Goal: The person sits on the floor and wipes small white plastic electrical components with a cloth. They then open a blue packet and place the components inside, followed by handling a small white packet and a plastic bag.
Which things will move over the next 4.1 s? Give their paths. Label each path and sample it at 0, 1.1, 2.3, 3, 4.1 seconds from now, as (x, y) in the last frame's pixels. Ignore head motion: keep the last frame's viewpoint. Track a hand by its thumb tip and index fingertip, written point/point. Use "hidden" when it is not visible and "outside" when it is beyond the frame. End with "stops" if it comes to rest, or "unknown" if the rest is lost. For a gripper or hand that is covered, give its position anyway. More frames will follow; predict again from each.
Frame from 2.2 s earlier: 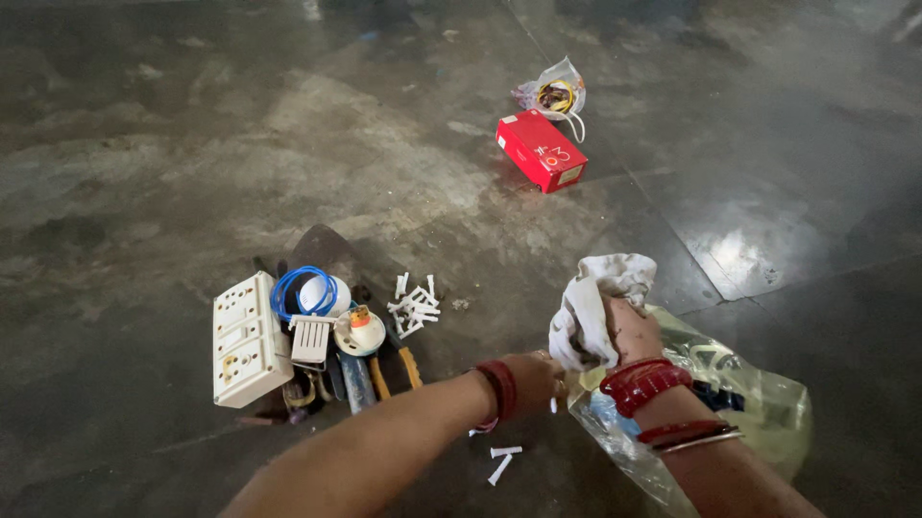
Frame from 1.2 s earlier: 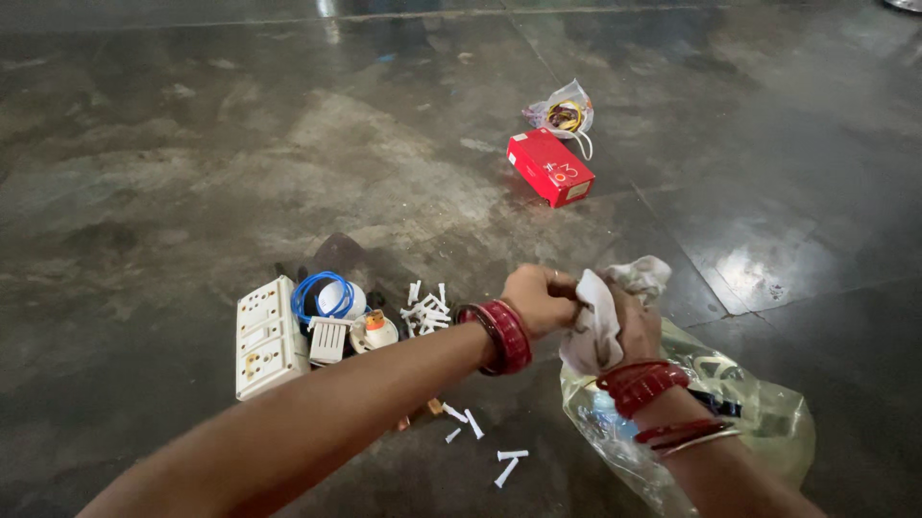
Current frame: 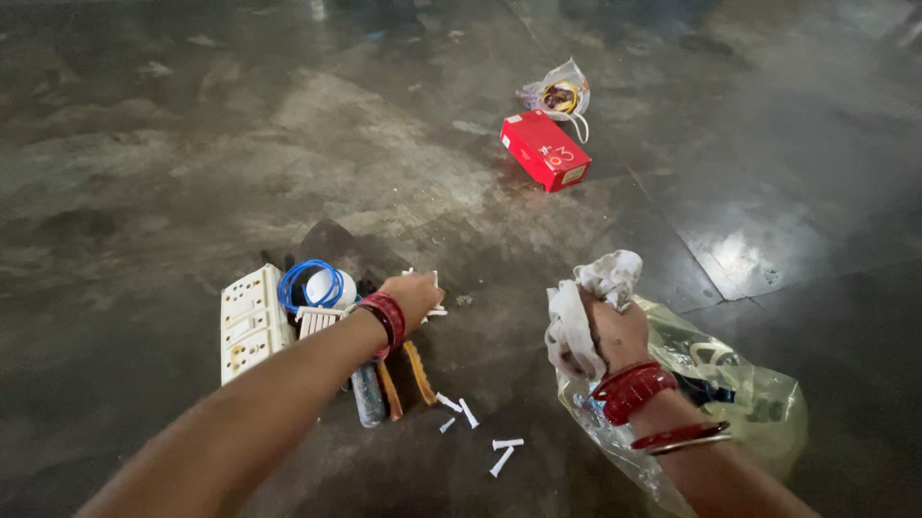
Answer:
white cloth: (585, 311) (592, 316) (588, 318) (562, 343) (559, 336)
pair of white wall plugs: (458, 407) (439, 433) (495, 399) hidden hidden
left hand: (421, 310)/(432, 302) (417, 428)/(448, 423) (491, 401)/(484, 392) (554, 361)/(544, 348) (421, 465)/(427, 445)
right hand: (575, 291)/(578, 288) (592, 293)/(593, 302) (594, 297)/(586, 307) (558, 335)/(565, 341) (537, 328)/(555, 320)

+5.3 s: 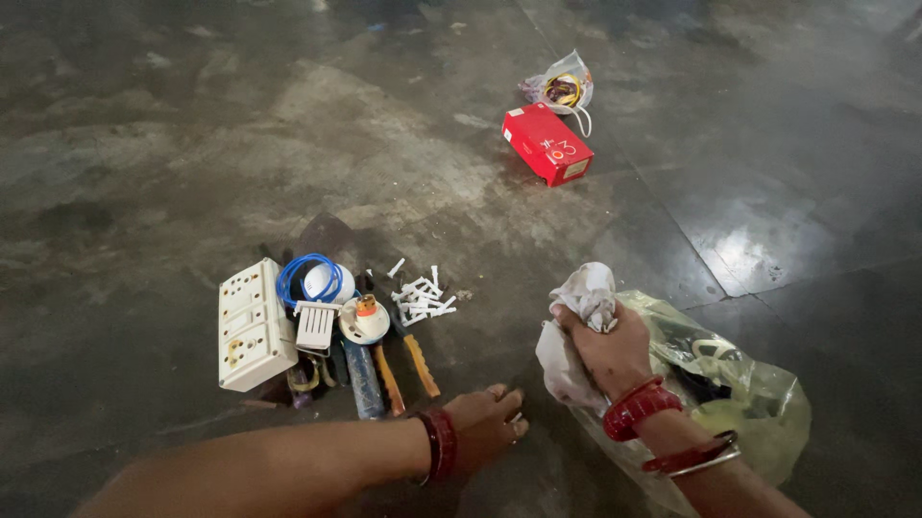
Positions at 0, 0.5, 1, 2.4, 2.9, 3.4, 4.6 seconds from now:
white cloth: (576, 324) (587, 318) (594, 320) (594, 286) (604, 297) (583, 309) (518, 387)
pair of white wall plugs: (516, 423) (505, 394) (511, 387) hidden (571, 275) hidden hidden
left hand: (506, 443)/(522, 425) (497, 398)/(499, 392) (500, 389)/(502, 384) (569, 285)/(585, 274) (565, 276)/(569, 260) (542, 298)/(553, 286) (512, 345)/(511, 330)
right hand: (556, 309)/(577, 311) (572, 305)/(583, 306) (584, 302)/(589, 310) (589, 274)/(591, 275) (610, 265)/(589, 272) (585, 292)/(583, 296) (492, 403)/(523, 325)

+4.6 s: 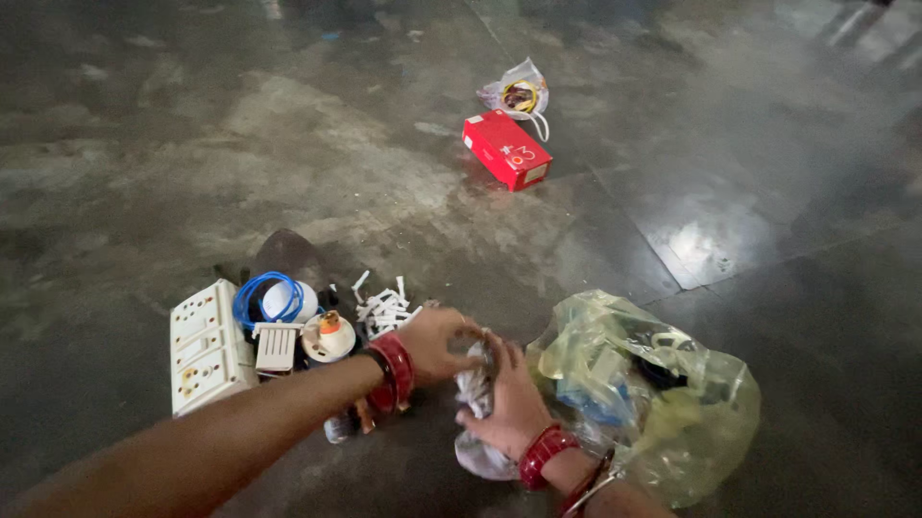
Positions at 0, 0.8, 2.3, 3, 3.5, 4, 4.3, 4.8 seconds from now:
white cloth: (480, 403) (511, 430) (496, 434) stops
blue packet: (594, 397) hidden (580, 353) (498, 339) (487, 354) (496, 338) (503, 333) (496, 327)
yellow translucent plastic bag: (648, 394) (642, 397) (675, 383) (663, 385) stops
left hand: (478, 357)/(478, 342) (490, 455)/(508, 378) (557, 355)/(544, 352) (487, 329)/(479, 319) (469, 351)/(469, 342) (462, 342)/(469, 324) (479, 336)/(486, 323) (467, 336)/(456, 317)
right hand: (461, 417)/(489, 336) (602, 400)/(597, 354) (627, 392)/(593, 363) (490, 359)/(521, 361) (500, 351)/(508, 342) (500, 335)/(506, 317) (487, 345)/(485, 321) (497, 329)/(499, 325)

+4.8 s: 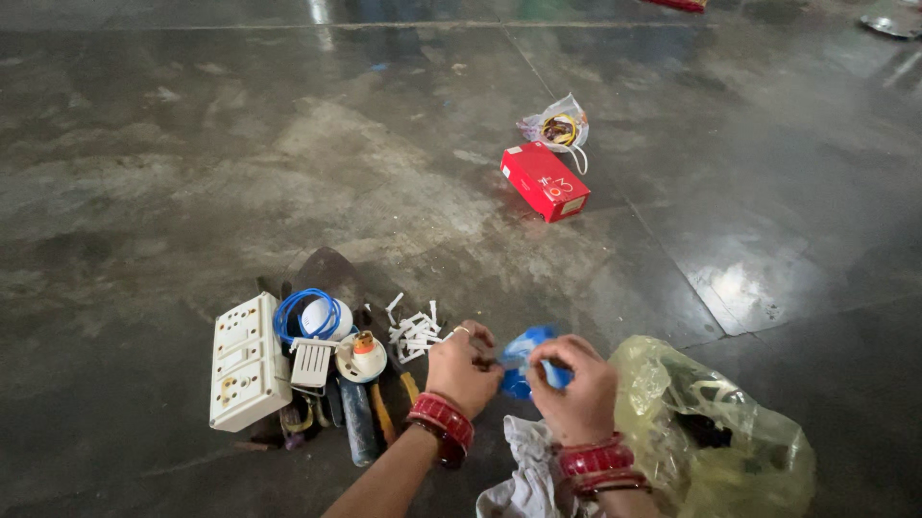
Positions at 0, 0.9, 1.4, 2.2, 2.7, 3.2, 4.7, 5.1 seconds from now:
blue packet: (530, 361) (534, 369) (530, 368) (504, 379) (519, 370) (522, 377) (521, 362) (521, 369)
handful of white wall plugs: (415, 334) (436, 337) (434, 331) (491, 360) (515, 331) hidden hidden hidden
left hand: (498, 367)/(488, 347) (425, 352)/(439, 322) (434, 341)/(436, 329) (501, 360)/(509, 345) (515, 311)/(528, 304) (537, 338)/(568, 317) (482, 346)/(489, 334) (508, 346)/(515, 329)
right hand: (531, 363)/(533, 359) (509, 382)/(530, 340) (499, 386)/(522, 344) (486, 401)/(504, 341) (487, 395)/(510, 334) (485, 390)/(512, 329) (534, 356)/(552, 333) (500, 427)/(544, 303)

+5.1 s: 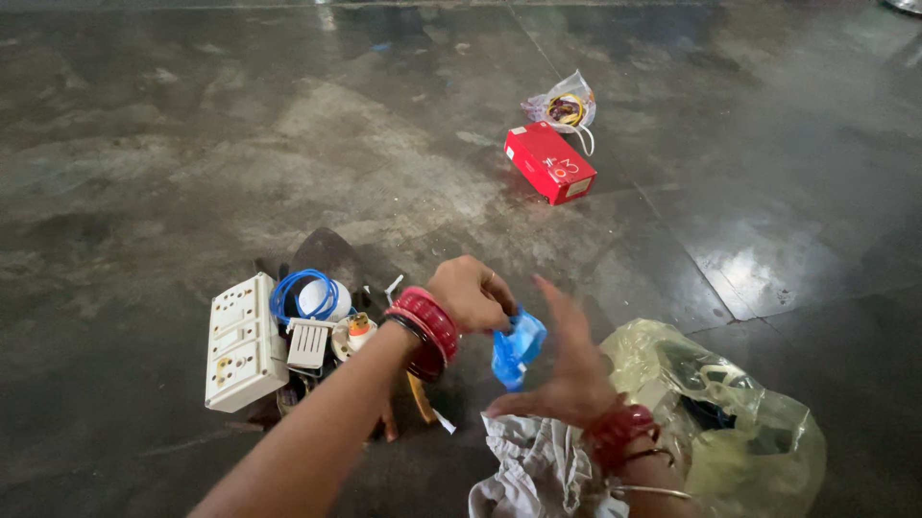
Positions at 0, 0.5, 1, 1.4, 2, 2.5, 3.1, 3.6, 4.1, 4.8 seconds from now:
blue packet: (517, 347) (546, 346) (536, 341) (540, 342) (538, 344) (525, 348) (533, 343) (535, 347) (529, 358) (529, 350)
white plastic wall plug: (444, 422) (453, 426) (533, 289) hidden hidden hidden hidden hidden hidden hidden
left hand: (504, 324)/(512, 308) (448, 424)/(456, 418) (524, 291)/(530, 275) (442, 320)/(433, 309) (435, 325)/(438, 321) (530, 306)/(535, 289) (501, 283)/(516, 274) (427, 356)/(422, 344) (540, 318)/(539, 301) (455, 340)/(456, 333)
right hand: (495, 405)/(541, 280) (502, 372)/(536, 318) (495, 367)/(534, 313) (499, 366)/(530, 320) (497, 370)/(530, 319) (488, 372)/(519, 319) (496, 368)/(528, 322) (497, 371)/(527, 322) (490, 377)/(526, 318) (495, 376)/(523, 331)

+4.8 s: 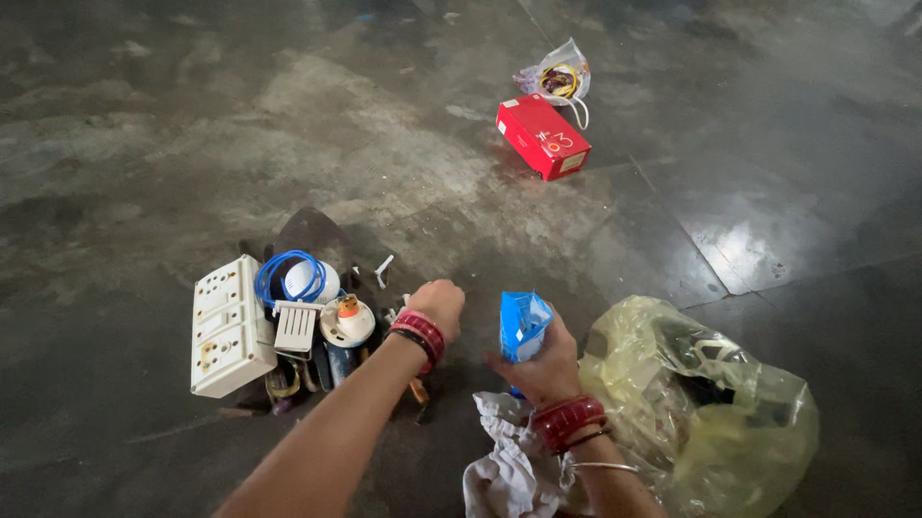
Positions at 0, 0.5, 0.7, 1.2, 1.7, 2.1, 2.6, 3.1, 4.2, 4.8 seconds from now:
few white wall plugs: hidden (452, 302) (485, 261) hidden hidden hidden hidden hidden hidden hidden
white plastic wall plug: hidden (442, 334) (442, 334) (442, 334) (476, 305) (506, 279) hidden hidden hidden hidden
left hand: (449, 320)/(449, 313) (451, 305)/(455, 293) (470, 259)/(485, 249) (487, 257)/(498, 247) (446, 340)/(444, 332) (482, 282)/(497, 269) (513, 286)/(523, 277) (409, 331)/(414, 313) (510, 284)/(518, 272) (406, 253)/(404, 246)

